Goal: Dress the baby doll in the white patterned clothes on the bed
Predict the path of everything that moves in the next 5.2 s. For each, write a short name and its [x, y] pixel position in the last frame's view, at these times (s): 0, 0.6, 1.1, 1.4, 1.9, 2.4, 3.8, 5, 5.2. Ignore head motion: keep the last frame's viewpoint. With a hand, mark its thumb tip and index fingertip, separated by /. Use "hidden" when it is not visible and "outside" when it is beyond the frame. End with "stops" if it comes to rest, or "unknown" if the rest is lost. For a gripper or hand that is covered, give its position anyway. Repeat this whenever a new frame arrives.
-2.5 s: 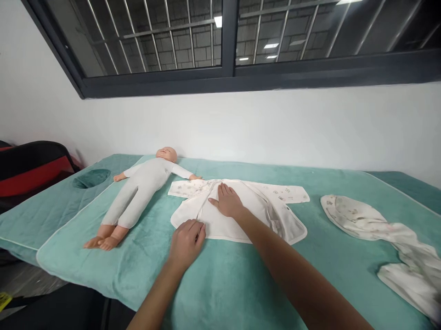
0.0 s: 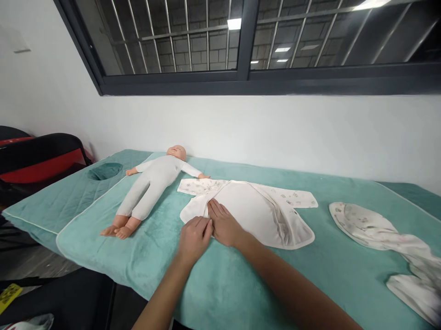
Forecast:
baby doll with white cloth body: [159, 176] [159, 176] [159, 176] [157, 168] [170, 163] [246, 201] [246, 206] [247, 211] [248, 211]
white patterned baby shirt: [247, 211] [247, 211] [247, 211] [247, 211] [247, 211] [247, 211] [247, 211] [216, 217] [216, 214]
left hand: [210, 222]/[210, 228] [210, 223]/[211, 227] [137, 188]/[134, 185] [140, 180]/[146, 182] [152, 173]/[160, 171] [237, 227]/[235, 209] outside [208, 187]/[209, 188] [202, 184]/[202, 184]
right hand: [210, 225]/[208, 205] [210, 223]/[207, 205] [195, 164]/[197, 161] unknown

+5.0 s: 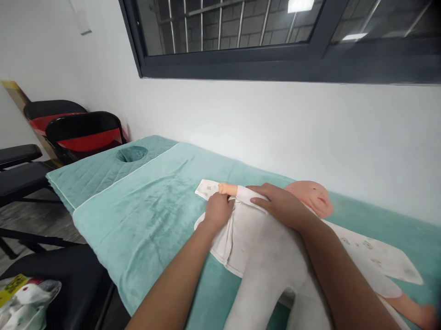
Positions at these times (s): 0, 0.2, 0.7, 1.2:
left hand: [233, 199]/[233, 200] [226, 194]/[227, 193] [240, 203]/[240, 203] [234, 197]/[235, 201]
right hand: [255, 198]/[247, 192] [256, 199]/[248, 195] [261, 198]/[254, 196] unknown

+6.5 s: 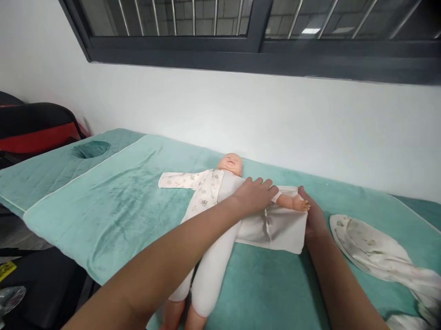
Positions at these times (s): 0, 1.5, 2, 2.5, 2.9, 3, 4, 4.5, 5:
white patterned baby shirt: hidden [245, 208] [240, 206] [225, 197] [224, 201] [223, 201] [221, 205] [224, 212] [224, 212]
white patterned baby pants: [396, 268] [396, 268] [396, 268] [396, 268] [396, 268] [396, 268] [396, 268] [396, 268] [378, 274]
left hand: [274, 202]/[272, 192] [249, 193]/[256, 183] [233, 174]/[239, 173] [226, 226]/[232, 214] [204, 214]/[209, 210] [202, 223]/[207, 216] [178, 236]/[188, 217] [181, 237]/[188, 229] [199, 246]/[208, 236]

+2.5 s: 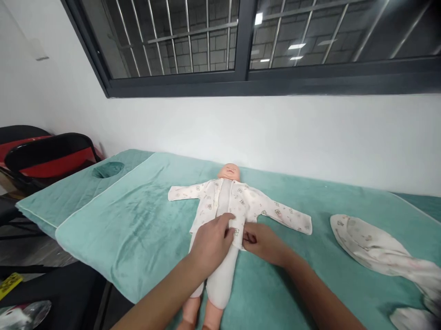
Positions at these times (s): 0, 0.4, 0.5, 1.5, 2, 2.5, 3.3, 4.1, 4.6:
white patterned baby shirt: [227, 203] [227, 207] [226, 207] [224, 210] [226, 215] stops
white patterned baby pants: [403, 264] [403, 264] [403, 264] [403, 264] [403, 264] [383, 270] [241, 252] [207, 267] [208, 263]
left hand: [230, 228]/[234, 218] [210, 218]/[214, 215] [208, 226]/[213, 220] [189, 241]/[196, 223] [191, 240]/[197, 233] [207, 247]/[214, 239] [202, 239]/[206, 226] [205, 206]/[219, 191] [183, 195]/[188, 196]
right hand: [243, 241]/[249, 245] [253, 221]/[256, 233] [253, 224]/[255, 233] [243, 253]/[236, 236] [276, 261]/[271, 252] [363, 238]/[361, 239] [250, 247]/[258, 241] [212, 216]/[212, 182] [244, 248]/[231, 241]

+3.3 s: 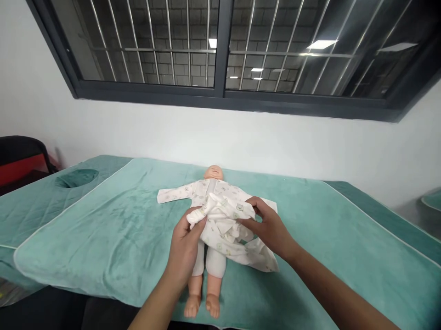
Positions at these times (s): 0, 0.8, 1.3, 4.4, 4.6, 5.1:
white patterned baby pants: [231, 229] [214, 241] [214, 238] [213, 240] [211, 241] [195, 268]
left hand: [206, 215]/[207, 209] [215, 184]/[218, 177] [194, 182]/[195, 184] [206, 188]/[207, 181] [208, 195]/[210, 189] [195, 220]/[208, 206]
right hand: [239, 217]/[244, 214] [218, 191]/[213, 172] [240, 204]/[229, 208] [226, 212]/[199, 216] [232, 185]/[210, 190] [208, 243]/[185, 236]

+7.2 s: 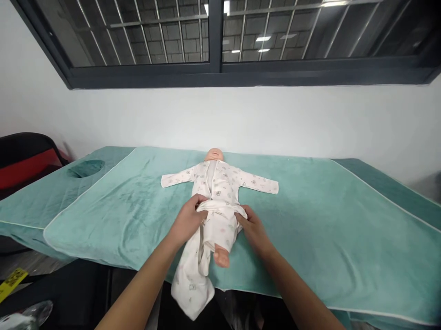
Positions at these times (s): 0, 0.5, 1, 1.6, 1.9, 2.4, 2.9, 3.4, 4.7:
white patterned baby pants: [208, 238] [209, 234] [210, 230] [198, 230] [206, 234] [212, 231] [211, 227] [210, 229] [197, 263]
left hand: [205, 214]/[209, 207] [205, 208]/[203, 210] [215, 201]/[205, 196] [202, 196]/[201, 190] [210, 206]/[212, 205] [206, 215]/[210, 208] [206, 208]/[210, 201] [208, 220]/[211, 210] unknown
right hand: [236, 213]/[235, 214] [244, 216]/[241, 213] [228, 209]/[221, 206] [205, 222]/[200, 215] [211, 190]/[205, 196] [209, 196]/[202, 199] [207, 197]/[200, 198] [201, 206]/[197, 205] [186, 257]/[200, 244]

